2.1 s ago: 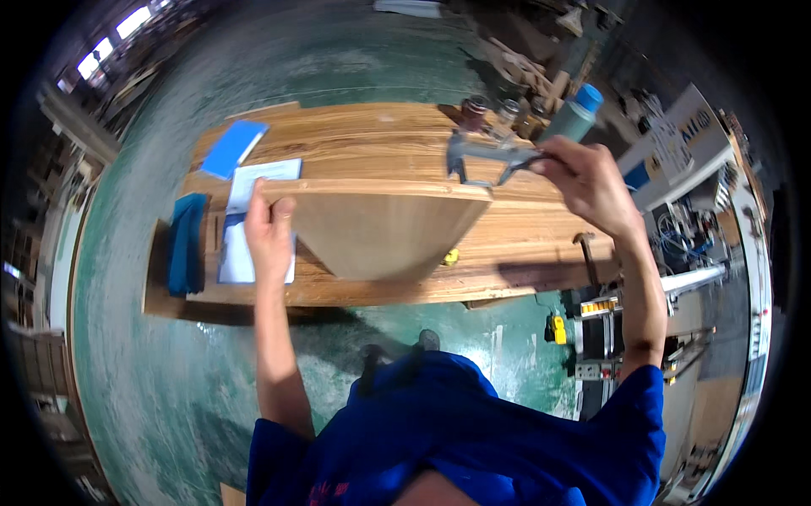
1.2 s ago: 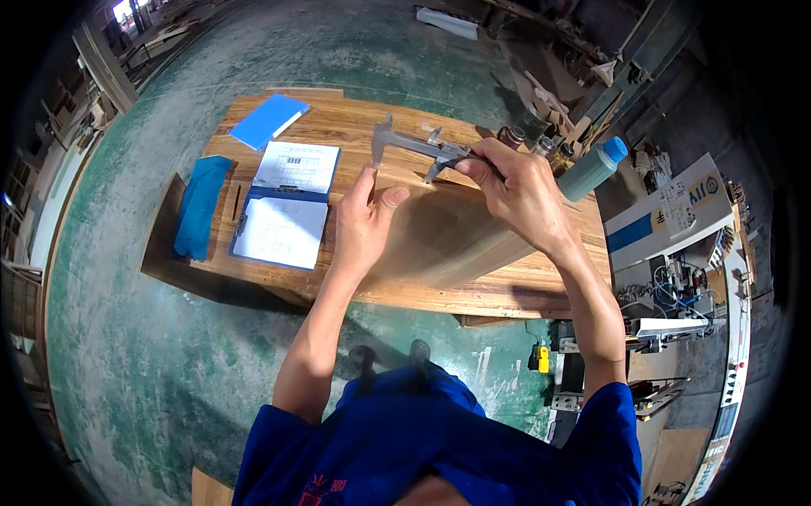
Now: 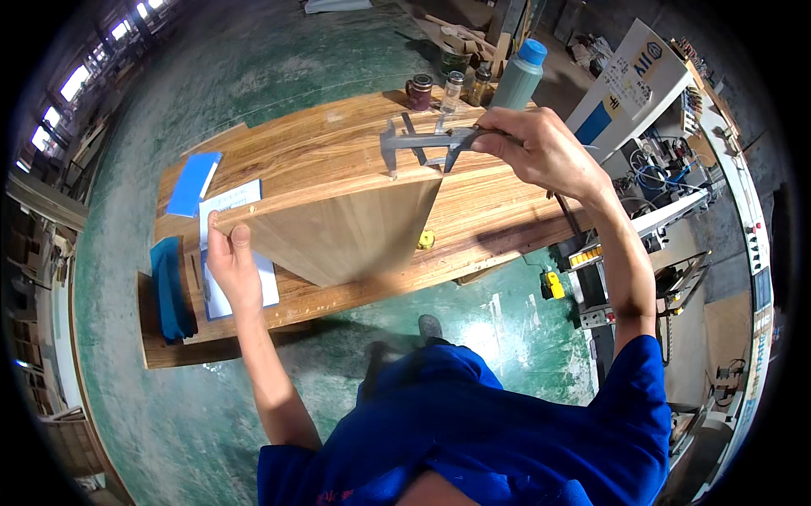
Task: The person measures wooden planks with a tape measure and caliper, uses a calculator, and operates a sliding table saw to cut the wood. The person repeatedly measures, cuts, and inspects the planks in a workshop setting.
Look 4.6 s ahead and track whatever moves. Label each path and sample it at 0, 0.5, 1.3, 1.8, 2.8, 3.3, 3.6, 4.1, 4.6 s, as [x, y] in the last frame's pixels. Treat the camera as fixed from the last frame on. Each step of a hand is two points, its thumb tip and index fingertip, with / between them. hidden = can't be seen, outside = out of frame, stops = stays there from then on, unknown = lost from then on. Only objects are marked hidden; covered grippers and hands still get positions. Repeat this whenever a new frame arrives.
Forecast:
wooden plank: [342, 228] [343, 224] [326, 243] [333, 241] [641, 336] [667, 368] [670, 338] [676, 306] [683, 286]
metal vernier caliper: [433, 139] [431, 140] [463, 218] [473, 221] [494, 227] [494, 227] hidden hidden hidden
left hand: [244, 222]/[221, 206] [238, 223]/[218, 204] [213, 241]/[205, 224] [264, 261]/[261, 254] [587, 325]/[582, 311] [623, 336]/[608, 339] [651, 309]/[646, 309] [664, 275]/[657, 275] [664, 245]/[658, 247]
right hand: [481, 142]/[483, 133] [477, 141]/[476, 130] [466, 223]/[470, 228] [456, 208]/[454, 188] [669, 379]/[662, 368] [679, 424]/[675, 414] [678, 393]/[674, 384] [682, 350]/[678, 345] [692, 335]/[686, 337]

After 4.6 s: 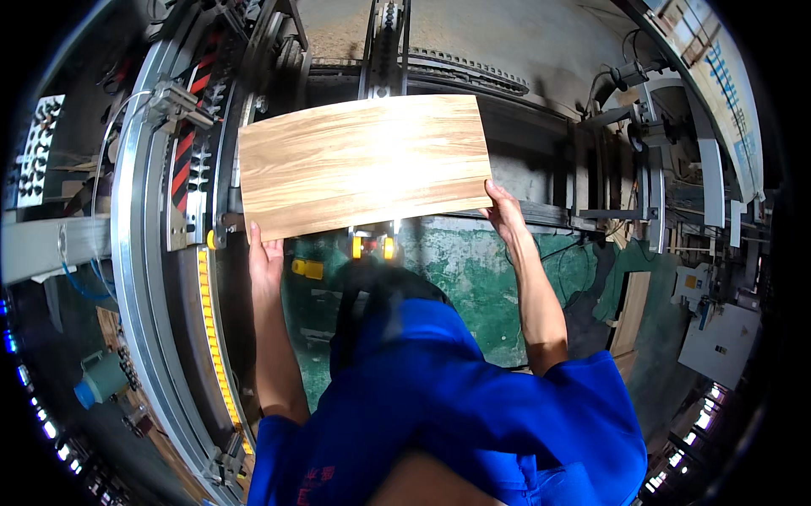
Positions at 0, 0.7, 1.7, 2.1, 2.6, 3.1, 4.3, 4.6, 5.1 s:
wooden plank: [367, 162] [357, 155] [328, 102] [327, 96] [322, 96] [311, 86] stops
claw hammer: hidden hidden hidden hidden hidden hidden [200, 364] [260, 371] [269, 237]
left hand: [252, 225]/[260, 216] [272, 195]/[276, 190] [248, 129]/[247, 129] [248, 122]/[247, 123] [267, 137]/[259, 141] [191, 64]/[185, 64] [256, 359]/[249, 366] [284, 369]/[282, 370] [346, 321]/[336, 323]
right hand: [489, 181]/[482, 184] [465, 156]/[473, 169] [416, 102]/[428, 114] [418, 95]/[429, 108] [425, 77]/[441, 67] [277, 61]/[280, 56] [352, 228]/[347, 221] [342, 306]/[331, 293] [293, 288]/[290, 253]

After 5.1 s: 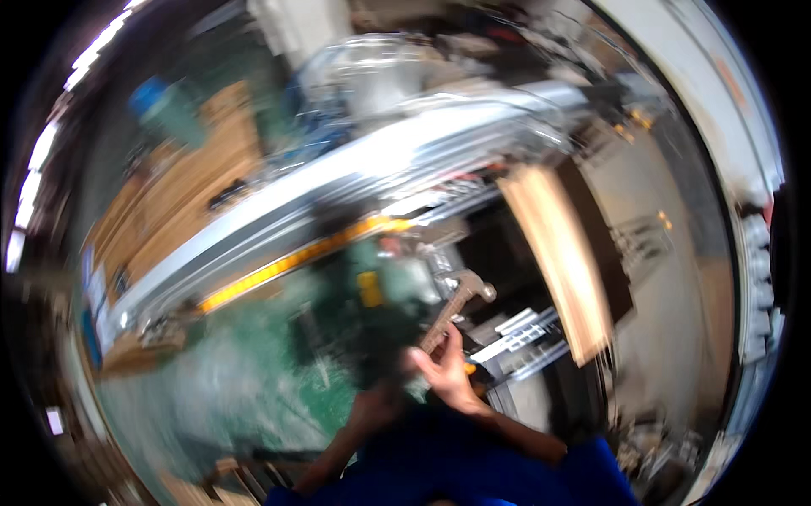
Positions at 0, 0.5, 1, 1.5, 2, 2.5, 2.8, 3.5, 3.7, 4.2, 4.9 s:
wooden plank: [566, 257] [549, 238] [544, 239] [545, 237] [549, 236] [553, 232] [553, 232] [556, 239] stops
claw hammer: [455, 305] [584, 198] [575, 165] [567, 172] [571, 167] [574, 165] [569, 173] [530, 252] [421, 313] [273, 304] [266, 307]
left hand: [404, 399]/[393, 387] [547, 221]/[540, 206] [553, 208]/[543, 189] [548, 211]/[542, 190] [548, 210]/[542, 191] [550, 209]/[543, 190] [547, 212]/[544, 188] [492, 282]/[493, 270] [390, 363]/[388, 353] [319, 419]/[314, 417] [317, 335]/[313, 323]
right hand: [421, 349]/[441, 324] [578, 224]/[580, 213] [574, 196]/[573, 177] [566, 201]/[567, 179] [567, 195]/[568, 173] [571, 195]/[573, 174] [567, 204]/[569, 186] [537, 298]/[538, 271] [450, 348]/[445, 315] [293, 321]/[303, 308] [408, 334]/[408, 325]

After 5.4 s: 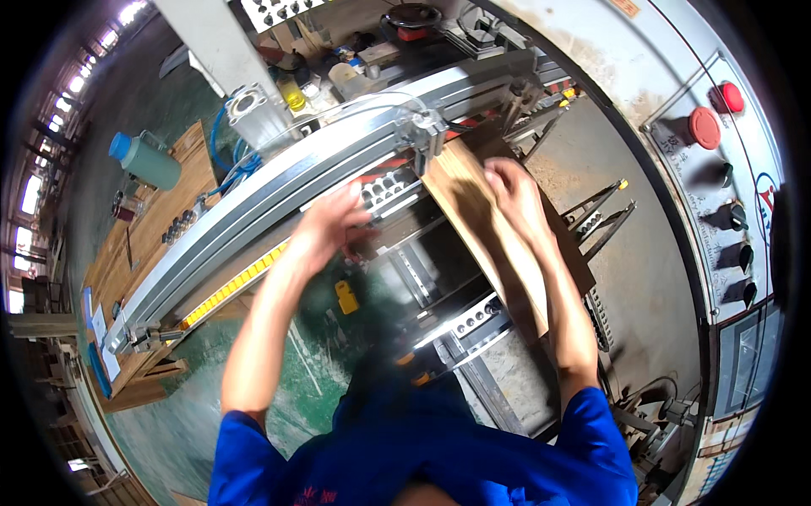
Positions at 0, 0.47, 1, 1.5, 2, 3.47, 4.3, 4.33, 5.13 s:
metal pneumatic stop clamp: [421, 130] [439, 132] [443, 141] [412, 134] [419, 135] [419, 128] [424, 130] [423, 131] [433, 129]
left hand: [358, 192]/[363, 197] [427, 142]/[422, 156] [332, 208]/[326, 201] [183, 234]/[181, 227] [213, 225]/[196, 220] [394, 143]/[395, 112] [402, 167]/[390, 129] [402, 166]/[389, 130] [399, 151]/[391, 137]
right hand: [489, 176]/[491, 167] [455, 124]/[460, 136] [456, 144]/[468, 119] [415, 144]/[444, 110] [415, 145]/[444, 114] [428, 167]/[418, 172] [423, 159]/[459, 124] [422, 159]/[459, 125] [479, 258]/[508, 233]

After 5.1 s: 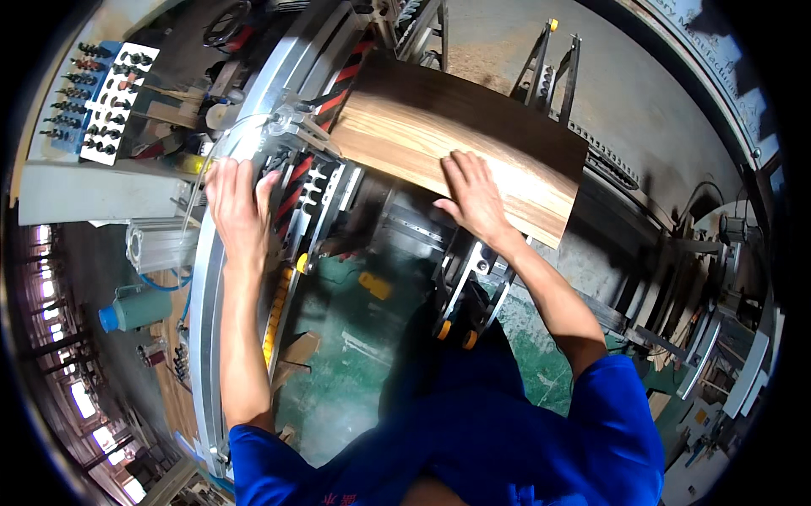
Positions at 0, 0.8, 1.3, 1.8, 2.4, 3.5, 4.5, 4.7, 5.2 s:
wooden plank: [463, 145] [454, 145] [456, 147] [455, 146] [457, 145] [462, 136] [464, 144] [456, 140] [414, 129]
left hand: [274, 178]/[256, 175] [363, 155]/[372, 157] [366, 154]/[376, 156] [350, 174]/[353, 183] [334, 160]/[327, 165] [184, 352]/[174, 359] [249, 266]/[219, 261] [309, 173]/[271, 153] unknown
right hand: [443, 200]/[454, 157] [547, 193]/[569, 184] [553, 190]/[567, 187] [551, 188]/[565, 187] [557, 187]/[562, 186] [552, 180]/[547, 180] [436, 195]/[427, 162] [426, 186]/[414, 158] [414, 186]/[406, 160]

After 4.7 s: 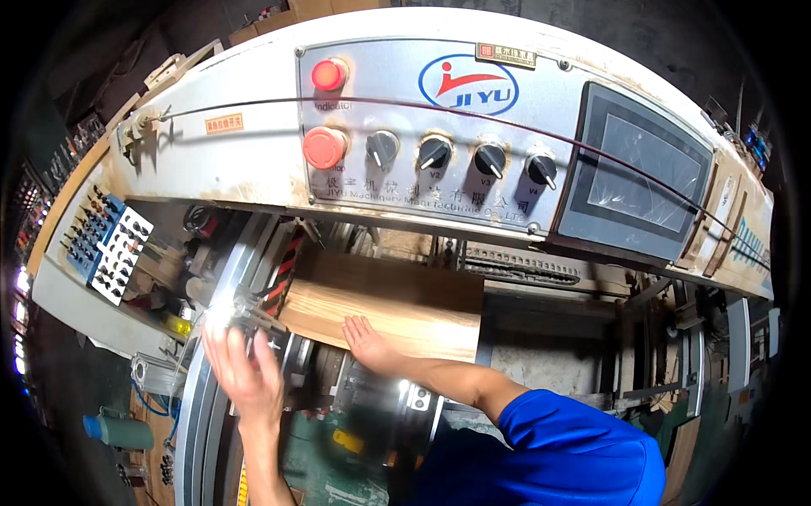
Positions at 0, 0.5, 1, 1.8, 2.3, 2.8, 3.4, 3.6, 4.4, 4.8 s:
wooden plank: [387, 304] [350, 301] [360, 305] [384, 318] [384, 430] outside hidden hidden hidden hidden
left hand: [257, 335]/[238, 323] [502, 119]/[473, 133] [516, 159]/[491, 171] [393, 347]/[371, 335] [338, 450]/[344, 438] outside unknown
right hand: [362, 344]/[350, 324] [353, 345]/[344, 326] [358, 336]/[350, 319] [385, 333]/[372, 316] [400, 458]/[370, 452] outside outside outside outside outside

